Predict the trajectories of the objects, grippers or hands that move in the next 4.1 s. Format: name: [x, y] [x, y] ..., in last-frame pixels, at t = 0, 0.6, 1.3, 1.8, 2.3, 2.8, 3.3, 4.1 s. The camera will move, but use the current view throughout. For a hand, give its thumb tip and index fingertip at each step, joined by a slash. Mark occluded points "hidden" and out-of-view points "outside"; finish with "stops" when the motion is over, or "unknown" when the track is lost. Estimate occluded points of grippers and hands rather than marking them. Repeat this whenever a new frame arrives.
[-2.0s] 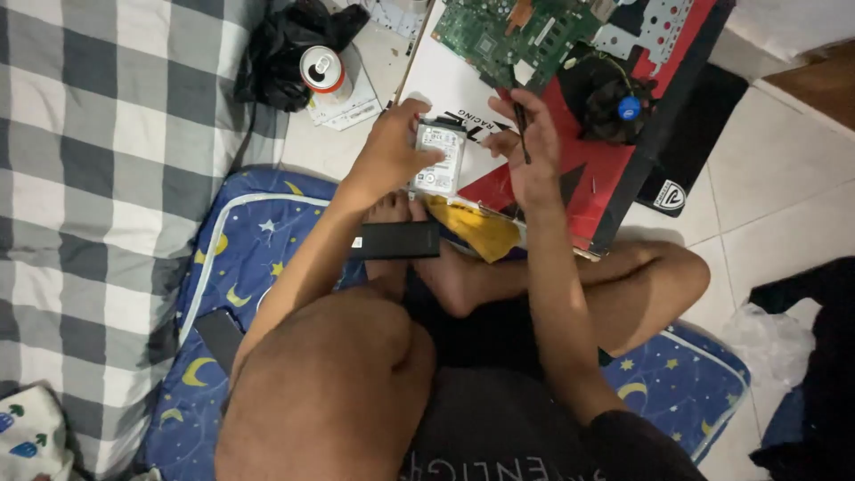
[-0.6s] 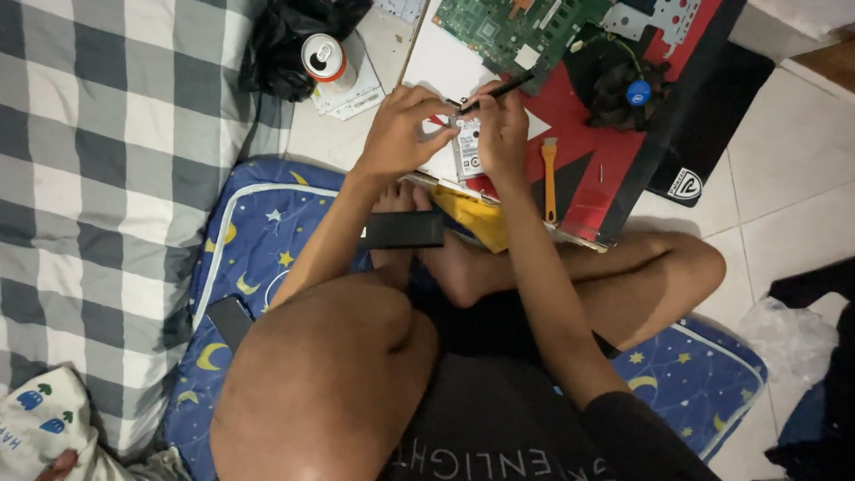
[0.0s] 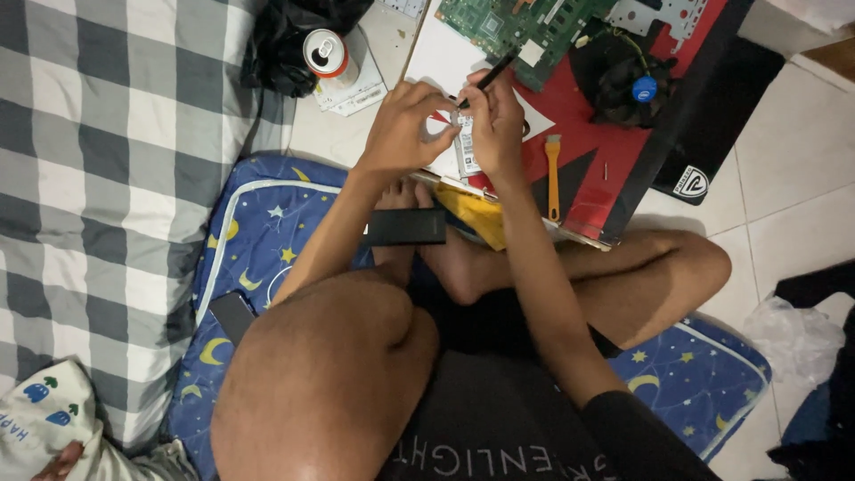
black precision screwdriver: [489, 77] [492, 79] [479, 67] [477, 83] [477, 83] [466, 93] hidden hidden
left hand: [457, 128]/[456, 110] [458, 129]/[455, 109] [459, 160]/[458, 109] [456, 141]/[433, 126] [459, 141]/[435, 127] [455, 141]/[437, 124] [458, 92]/[480, 89] [448, 96]/[483, 84]
right hand: [471, 87]/[466, 83] [473, 88]/[470, 80] [461, 84]/[457, 78] [455, 100]/[454, 95] [456, 97]/[454, 91] [448, 109]/[440, 108] [452, 113]/[444, 123] [454, 109]/[442, 114]

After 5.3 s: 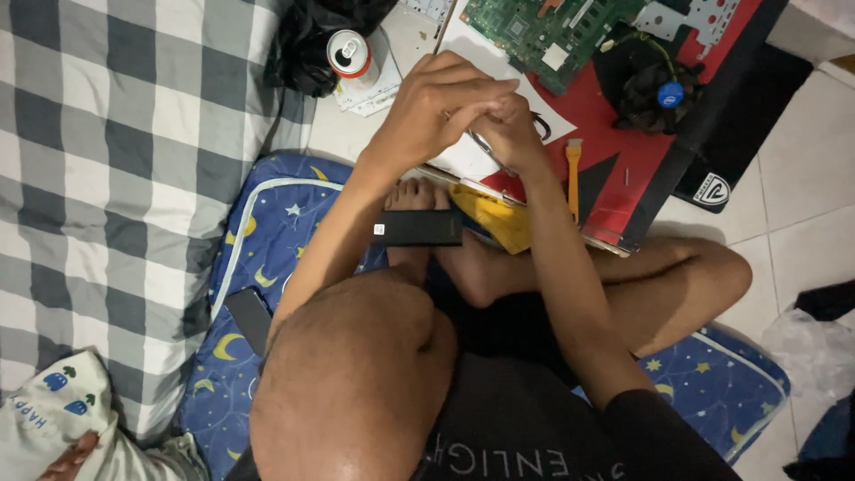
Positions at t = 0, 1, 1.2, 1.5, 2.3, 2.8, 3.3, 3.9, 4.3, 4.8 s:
silver laptop hard drive: [485, 143] [482, 141] [482, 140] [481, 139] [489, 136] [494, 124] stops
black precision screwdriver: hidden hidden hidden hidden [501, 72] [549, 108] [548, 101] [551, 98] [548, 96] [543, 102]
left hand: [496, 102]/[515, 84] [461, 97]/[503, 74] [489, 94]/[500, 76] [486, 94]/[500, 68] [473, 125]/[469, 135] [467, 123]/[465, 120] [459, 123]/[451, 132] [444, 76]/[447, 81] [418, 8]/[418, 6] outside
right hand: [462, 114]/[464, 115] [469, 112]/[457, 111] [462, 110]/[459, 109] [464, 112]/[457, 107] [479, 92]/[478, 88] [523, 122]/[528, 111] stops

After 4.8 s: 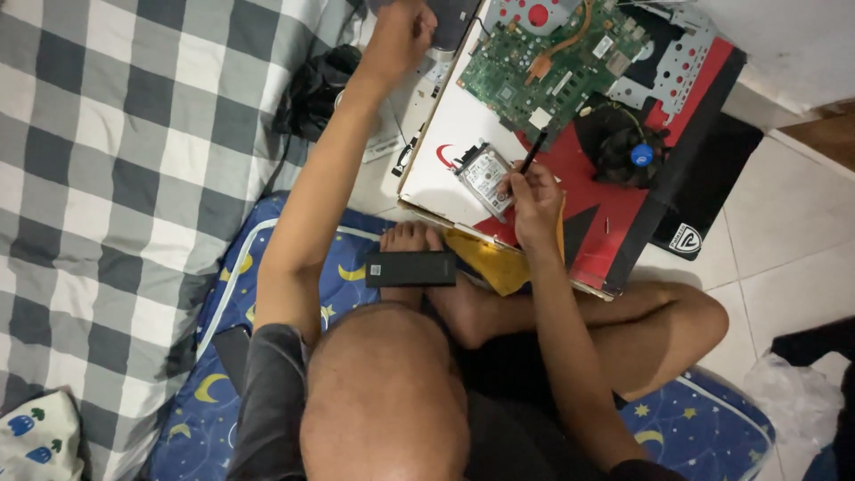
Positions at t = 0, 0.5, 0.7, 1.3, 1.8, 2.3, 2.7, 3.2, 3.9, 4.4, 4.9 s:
black precision screwdriver: [530, 156] [530, 149] [531, 148] [530, 148] [543, 149] [508, 149] [516, 145] [499, 150] [484, 142] [485, 142] [489, 150]
left hand: [415, 29]/[427, 31] [421, 23]/[424, 37] [418, 24]/[426, 34] [403, 35]/outside [467, 204]/[458, 160] [467, 206]/[448, 195] [468, 206]/[447, 195] [468, 206]/[448, 196] [491, 148]/[473, 148] [476, 148]/[520, 127] [490, 140]/[519, 126]
right hand: [515, 174]/[516, 167] [513, 172]/[512, 167] [513, 170]/[514, 166] [513, 171]/[515, 169] [522, 166]/[520, 163] [484, 152]/[489, 150] [488, 151]/[496, 150] [473, 154]/[481, 154] [477, 163]/[467, 162] [480, 153]/[468, 162] [466, 155]/[469, 144]

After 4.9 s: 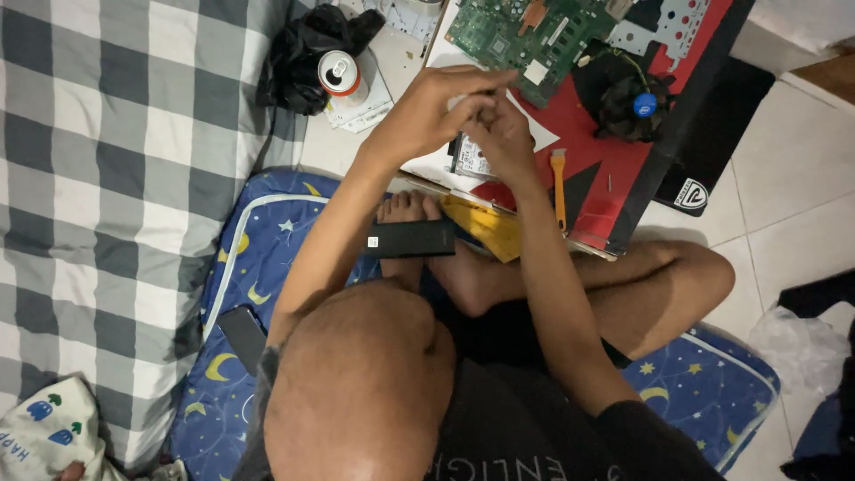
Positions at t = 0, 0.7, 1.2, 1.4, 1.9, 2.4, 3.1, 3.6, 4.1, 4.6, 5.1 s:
black precision screwdriver: [486, 107] [479, 115] [478, 114] [477, 114] [480, 114] [483, 115] [525, 114] [537, 117] [542, 118] stops
left hand: [486, 95]/[517, 77] [487, 88]/[517, 83] [495, 96]/[512, 94] [479, 91]/[514, 94] [494, 100]/[512, 91] [486, 84]/[511, 86] [463, 137]/[466, 131] [467, 127]/[460, 125] [447, 110]/[450, 106] [407, 12]/outside outside
right hand: [462, 115]/[465, 103] [478, 116]/[468, 119] [473, 124]/[469, 111] [476, 113]/[464, 114] [478, 121]/[470, 116] [479, 115]/[468, 109] [494, 117]/[496, 113] [507, 122]/[511, 115] [512, 125]/[514, 119] stops

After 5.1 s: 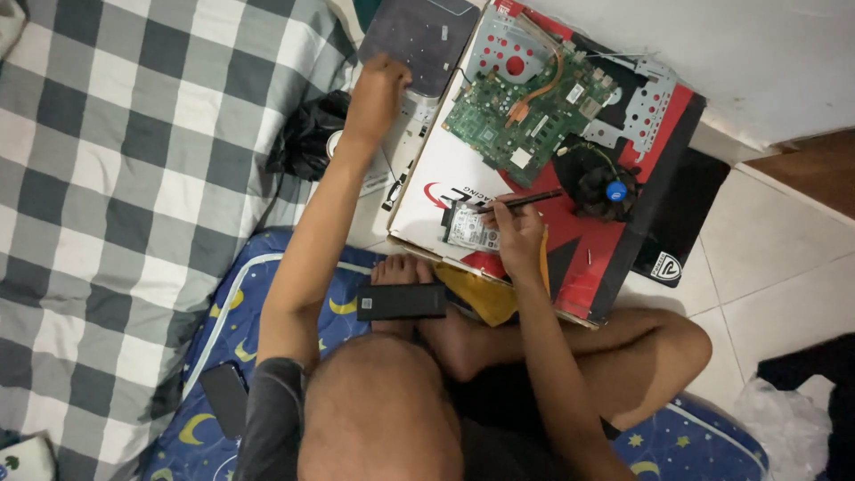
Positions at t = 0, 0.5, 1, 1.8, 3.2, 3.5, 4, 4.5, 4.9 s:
black precision screwdriver: [526, 200] [531, 198] [540, 208] [525, 202] [505, 187] [502, 187] [502, 187] [504, 193] [503, 196]
right hand: [498, 205]/[495, 202] [504, 200]/[502, 199] [532, 203]/[532, 201] [500, 201]/[498, 202] [496, 201]/[485, 201] [498, 193]/[488, 197] [490, 198]/[484, 192] [497, 198]/[487, 202] [494, 202]/[494, 219]

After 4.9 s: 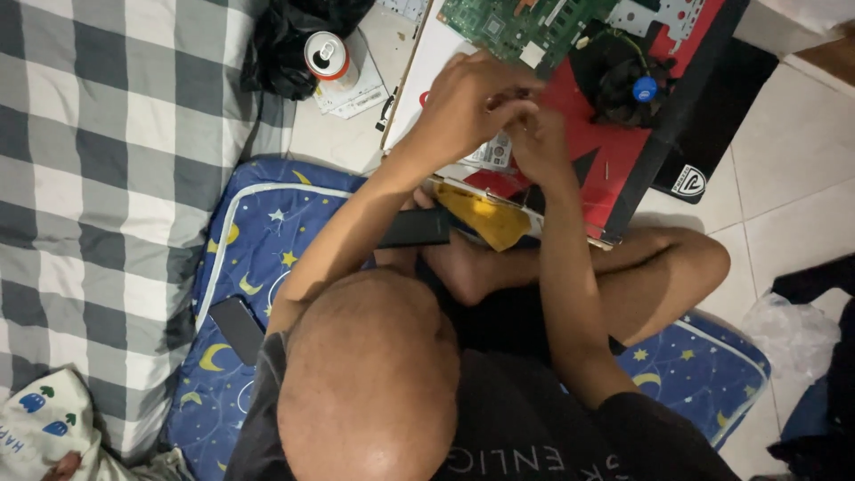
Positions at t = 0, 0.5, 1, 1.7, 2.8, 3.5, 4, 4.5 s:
black precision screwdriver: [517, 96] [517, 95] [542, 100] [555, 107] [566, 109] stops
left hand: [535, 99]/[545, 85] [536, 100]/[545, 84] [482, 113]/[494, 117] [495, 123]/[493, 126] [496, 118]/[496, 111] [490, 118]/[491, 118] [491, 121]/[491, 122] [495, 124]/[489, 118]
right hand: [506, 108]/[505, 129] [505, 110]/[496, 120] [524, 104]/[521, 98] [537, 108]/[534, 101] [547, 109]/[543, 101] stops

